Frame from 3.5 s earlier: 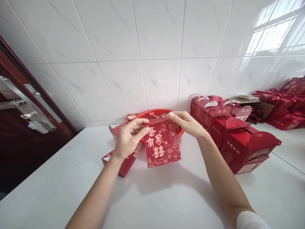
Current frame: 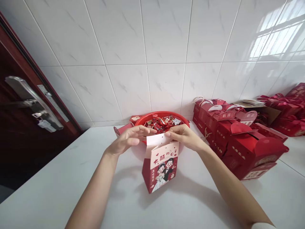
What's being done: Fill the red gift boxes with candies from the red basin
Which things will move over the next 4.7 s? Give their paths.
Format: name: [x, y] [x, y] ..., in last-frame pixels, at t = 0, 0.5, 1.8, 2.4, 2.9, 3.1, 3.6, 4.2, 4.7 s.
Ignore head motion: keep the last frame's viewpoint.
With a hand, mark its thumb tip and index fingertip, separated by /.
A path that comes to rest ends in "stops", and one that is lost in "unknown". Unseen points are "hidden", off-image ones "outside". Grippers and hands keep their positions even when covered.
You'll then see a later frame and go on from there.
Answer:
left hand: [143, 141]/[150, 135] [161, 146]/[159, 150] [158, 145]/[161, 132] [161, 134]/[160, 130] [166, 128]/[164, 125] [167, 128]/[164, 126] [167, 130]/[164, 126] [166, 127]/[165, 127] [162, 140]/[163, 138]
right hand: [165, 133]/[175, 141] [164, 137]/[175, 143] [169, 122]/[169, 124] [167, 121]/[168, 123] [165, 121]/[166, 123] [164, 121]/[166, 123] [165, 121]/[168, 123] [165, 120]/[167, 122] [171, 117]/[173, 119]

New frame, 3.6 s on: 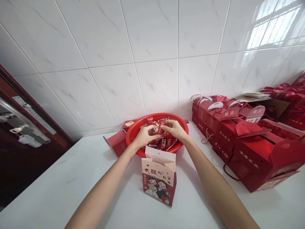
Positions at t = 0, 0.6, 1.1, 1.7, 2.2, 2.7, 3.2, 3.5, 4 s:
handful of red wrapped candies: [160, 129] [160, 128] [168, 124] [171, 122] [171, 123] [175, 120] [176, 118] [169, 123] [163, 126]
left hand: [162, 136]/[160, 132] [161, 133]/[161, 132] [159, 147]/[161, 145] [157, 150]/[157, 146] [159, 150]/[165, 147] [164, 150]/[170, 145] [159, 133]/[161, 128] [158, 128]/[158, 119] [160, 126]/[161, 119]
right hand: [159, 126]/[163, 128] [160, 126]/[163, 127] [166, 121]/[170, 122] [168, 120]/[170, 121] [168, 120]/[171, 121] [172, 117]/[174, 119] [176, 116]/[178, 118] [170, 122]/[171, 120] [159, 129]/[163, 129]

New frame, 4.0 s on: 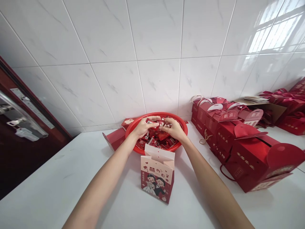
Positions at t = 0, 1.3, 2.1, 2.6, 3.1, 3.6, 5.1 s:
handful of red wrapped candies: [163, 124] [174, 121] [174, 121] [173, 122] [169, 121] [165, 121] [174, 121]
left hand: [160, 124]/[160, 117] [167, 132]/[171, 130] [163, 143]/[164, 136] [159, 123]/[158, 123] [159, 121]/[158, 120] [161, 125]/[160, 125] [162, 148]/[167, 149]
right hand: [158, 126]/[163, 127] [172, 117]/[175, 116] [172, 118]/[175, 118] [172, 118]/[175, 118] [170, 120]/[171, 118] [166, 121]/[168, 120] [172, 116]/[174, 117]

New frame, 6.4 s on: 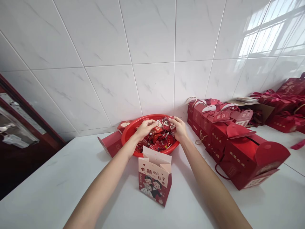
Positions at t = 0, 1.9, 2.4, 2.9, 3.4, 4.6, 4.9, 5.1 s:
handful of red wrapped candies: [167, 125] [178, 128] [182, 127] [183, 124] [157, 145] hidden hidden hidden
left hand: [162, 123]/[159, 126] outside [145, 189]/[144, 200] [154, 158]/[158, 161] [154, 164]/[154, 150] [153, 181]/[155, 163] [154, 176]/[156, 160] [156, 172]/[157, 160]
right hand: [168, 119]/[170, 120] [173, 126]/[177, 123] [178, 122]/[182, 122] [178, 120]/[181, 120] [150, 147]/[151, 148] [171, 141]/[166, 139] [164, 129]/[169, 131] [163, 125]/[167, 126]

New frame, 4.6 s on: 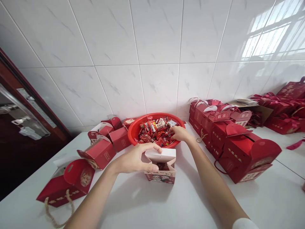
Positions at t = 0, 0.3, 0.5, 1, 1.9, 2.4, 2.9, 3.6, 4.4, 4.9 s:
gift box with cartoon wedding couple: [161, 167] [161, 166] [161, 165] [164, 167] [164, 169] [163, 163] [159, 149] [165, 158] [236, 139] [277, 128]
small wrapped candy: hidden [170, 125] [168, 123] [167, 125] [162, 146] hidden hidden hidden hidden hidden
left hand: [159, 170]/[160, 155] [160, 166]/[161, 153] [161, 163]/[162, 153] [165, 164]/[164, 154] [166, 165]/[166, 148] [158, 152]/[158, 131] [149, 138]/[146, 127] [151, 144]/[153, 137] [155, 139]/[153, 135] [154, 143]/[154, 142]
right hand: [173, 139]/[169, 136] [168, 126]/[172, 128] [167, 123]/[171, 124] [167, 125]/[169, 123] [166, 150]/[162, 152] [170, 147]/[165, 130] [163, 142]/[161, 133] [162, 130]/[168, 137] unknown

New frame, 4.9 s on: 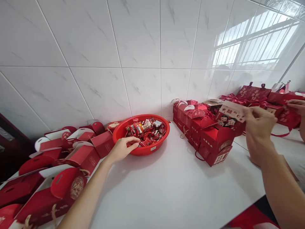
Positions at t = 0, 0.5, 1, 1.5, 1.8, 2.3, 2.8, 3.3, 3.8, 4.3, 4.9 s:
gift box with cartoon wedding couple: [231, 119] [233, 124] [233, 151] [236, 148] stops
small red gift box with white interior: [103, 144] [103, 144] [103, 144] [103, 144] [105, 144] [131, 126] [155, 173] [157, 168] [150, 177] [150, 174] [145, 176]
left hand: [141, 143]/[141, 143] [141, 143]/[140, 143] [140, 144]/[141, 144] [108, 136]/[111, 127] [100, 140]/[101, 135] [114, 139]/[120, 138] [149, 161]/[143, 167] [143, 166]/[143, 171] [152, 196]/[145, 170] [151, 173]/[147, 162] [140, 140]/[142, 134]
right hand: [243, 110]/[244, 113] [244, 119]/[244, 122] [234, 137]/[238, 146] [247, 126]/[246, 123] [193, 129]/[190, 129] [161, 120]/[161, 117] [162, 167]/[163, 168] [170, 158]/[170, 155] [158, 190]/[161, 167] [161, 159]/[160, 151] [150, 140]/[145, 139]

